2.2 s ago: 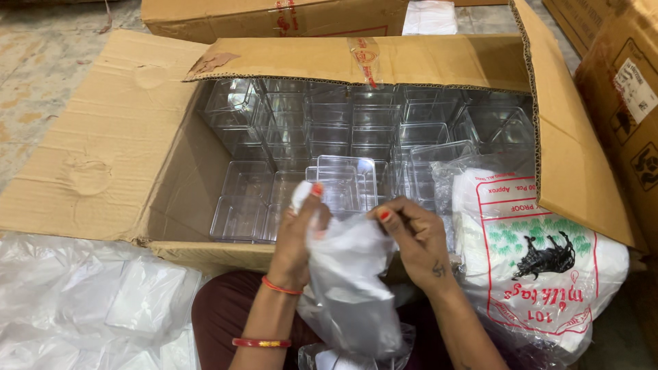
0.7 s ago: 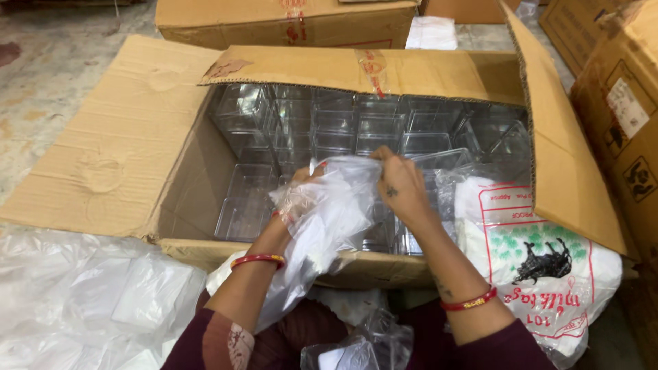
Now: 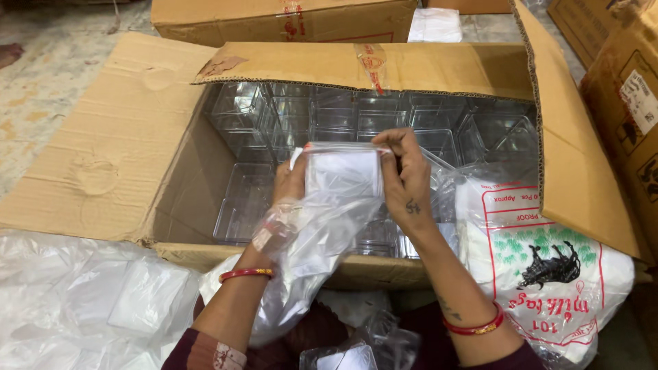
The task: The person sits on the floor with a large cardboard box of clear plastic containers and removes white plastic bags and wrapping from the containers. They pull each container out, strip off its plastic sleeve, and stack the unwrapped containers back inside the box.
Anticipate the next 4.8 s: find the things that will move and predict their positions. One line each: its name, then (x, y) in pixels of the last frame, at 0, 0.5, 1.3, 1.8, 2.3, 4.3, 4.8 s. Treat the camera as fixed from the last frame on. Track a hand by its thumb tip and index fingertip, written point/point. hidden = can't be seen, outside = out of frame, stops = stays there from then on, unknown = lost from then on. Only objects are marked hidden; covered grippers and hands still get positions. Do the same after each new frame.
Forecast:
bunch of white plastic bags: (278, 283) (278, 298) outside (80, 346) (188, 322) (281, 260) (275, 257)
thin translucent plastic bag: (339, 195) (352, 220) (68, 305) hidden hidden hidden hidden
clear plastic container: (344, 177) (344, 252) (78, 321) hidden hidden hidden hidden
clear plastic container: (437, 180) (437, 180) (437, 180) (437, 180) (437, 180) (437, 180) (413, 154)
left hand: (307, 148)/(321, 161) (310, 155)/(335, 170) outside (141, 262)/(137, 261) (261, 214)/(279, 203) (297, 158)/(316, 162) (327, 182)/(326, 163)
right hand: (385, 152)/(380, 142) (413, 141)/(393, 152) (358, 185)/(358, 178) (355, 179)/(361, 175) (530, 175)/(546, 154) (439, 192)/(541, 100) (395, 188)/(429, 96)

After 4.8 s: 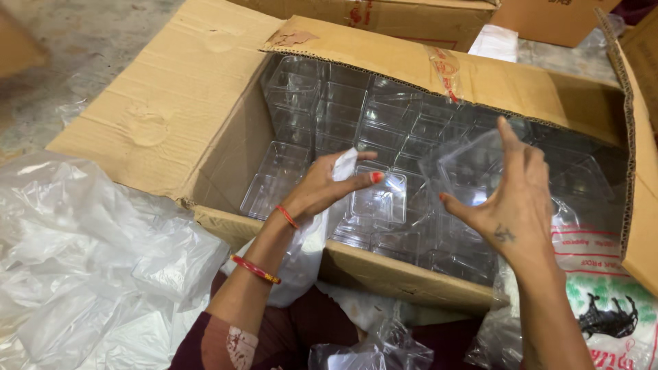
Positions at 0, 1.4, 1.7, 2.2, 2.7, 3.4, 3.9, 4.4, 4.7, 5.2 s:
bunch of white plastic bags: (303, 247) (309, 272) (309, 277) (311, 275) (311, 275) (310, 275) (307, 271) stops
clear plastic container: (473, 173) (377, 192) (374, 193) (389, 189) (377, 194) (378, 197) (391, 195) (391, 200) (393, 203) (398, 208)
left hand: (374, 182)/(371, 161) (374, 185)/(378, 179) (370, 179)/(374, 180) (363, 173)/(372, 178) (374, 183)/(365, 175) (373, 183)/(366, 181) (388, 241)/(368, 149) (391, 238)/(379, 152) (390, 246)/(387, 152) (387, 255)/(392, 145)
right hand: (443, 203)/(506, 117) (409, 198)/(418, 148) (424, 191)/(432, 150) (449, 189)/(412, 157) (405, 196)/(406, 155) (400, 200)/(402, 156) (415, 191)/(414, 155) (419, 198)/(406, 164) (432, 191)/(396, 171) (446, 188)/(397, 176)

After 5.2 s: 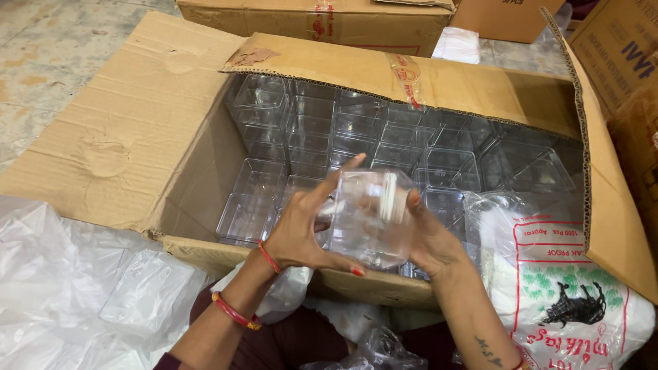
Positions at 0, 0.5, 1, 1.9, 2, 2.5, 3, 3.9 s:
bunch of white plastic bags: (283, 288) (286, 284) (289, 283) (312, 262) (320, 263) (339, 263) (338, 266) (328, 293)
clear plastic container: (372, 216) (379, 196) (373, 185) (361, 191) stops
thin translucent plastic bag: hidden hidden hidden (351, 240) (357, 230) (382, 240) (375, 244) (380, 258)
left hand: (364, 266)/(359, 154) (359, 223)/(352, 184) (351, 200)/(342, 184) (332, 223)/(342, 197) (349, 218)/(353, 202) (367, 222)/(367, 196) (364, 212)/(361, 207) (323, 212)/(341, 211)
right hand: (417, 192)/(372, 183) (402, 215)/(393, 162) (424, 181)/(406, 157) (401, 166)/(402, 138) (411, 213)/(385, 171) (403, 219)/(399, 229) (378, 238)/(375, 221) (464, 203)/(451, 197)

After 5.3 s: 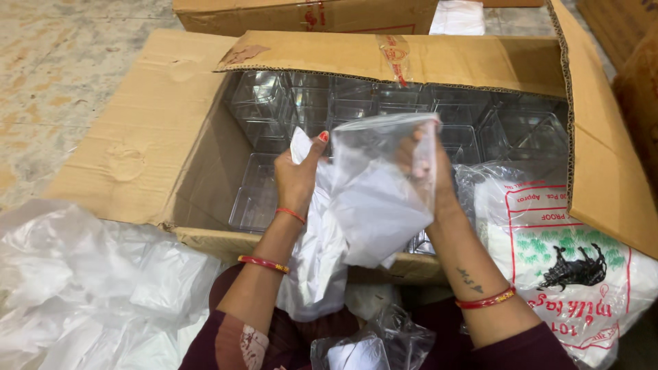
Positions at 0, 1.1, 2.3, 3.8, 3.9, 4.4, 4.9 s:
bunch of white plastic bags: (314, 247) outside (270, 311) (324, 244) (324, 244) (338, 228) (341, 240)
clear plastic container: (378, 214) (33, 346) hidden hidden hidden hidden hidden
thin translucent plastic bag: (382, 190) (10, 348) hidden hidden hidden hidden hidden
thin translucent plastic bag: hidden hidden hidden (353, 193) (354, 191) (353, 177) (344, 177)
clear plastic container: hidden (354, 180) (354, 180) hidden hidden hidden (349, 157)
left hand: (323, 138)/(324, 142) outside/(18, 360) (316, 245)/(339, 225) (341, 150)/(338, 165) (335, 148)/(342, 162) (319, 145)/(327, 141) (318, 138)/(324, 146)
right hand: (428, 124)/(415, 136) (452, 140)/(458, 146) (419, 116)/(402, 134) (359, 159)/(354, 168) (365, 152)/(359, 162) (397, 144)/(398, 125) (375, 140)/(373, 132)

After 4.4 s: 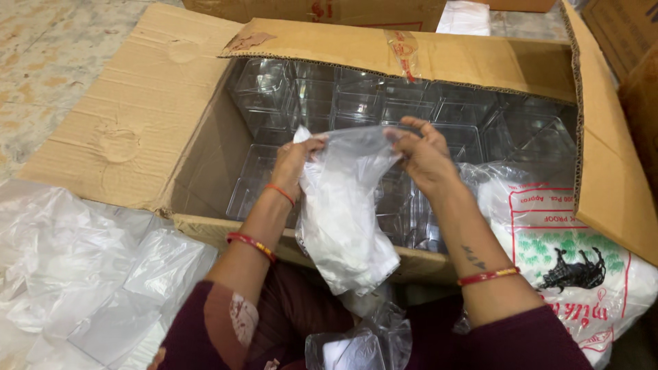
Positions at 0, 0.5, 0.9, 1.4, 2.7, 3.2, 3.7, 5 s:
bunch of white plastic bags: (337, 226) (339, 239) (331, 236) (358, 242) outside outside hidden (318, 235)
thin translucent plastic bag: (355, 175) (345, 174) (343, 175) (387, 184) outside (40, 325) hidden hidden
clear plastic container: hidden (352, 154) (345, 175) (381, 204) outside (44, 321) hidden hidden
left hand: (321, 141)/(330, 137) (320, 133)/(326, 142) (317, 118)/(331, 128) (374, 180)/(368, 170) outside (2, 326)/(5, 352) (23, 341)/outside (338, 134)/(333, 146)
right hand: (402, 143)/(404, 124) (379, 138)/(377, 130) (384, 111)/(372, 116) (426, 90)/(417, 105) unknown

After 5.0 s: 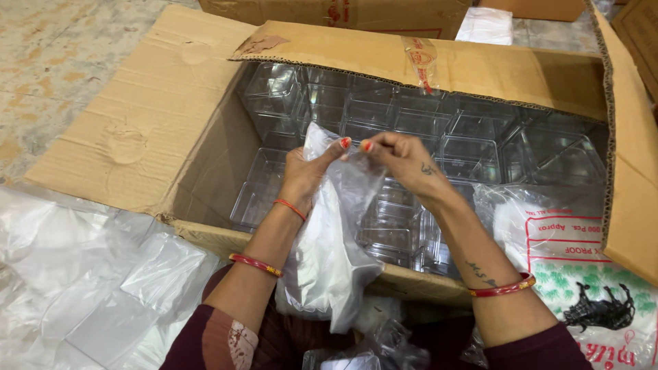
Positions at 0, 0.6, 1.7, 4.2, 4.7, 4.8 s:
bunch of white plastic bags: (321, 247) (326, 239) (296, 237) outside outside outside
thin translucent plastic bag: (355, 200) (369, 174) (324, 124) outside outside outside
clear plastic container: hidden hidden (352, 153) outside outside outside
left hand: (347, 144)/(342, 155) (317, 126)/(329, 135) (346, 147)/(352, 160) outside (56, 348)/(69, 359) (13, 368)/outside
right hand: (366, 152)/(362, 159) (421, 122)/(422, 118) (392, 135)/(380, 129) unknown

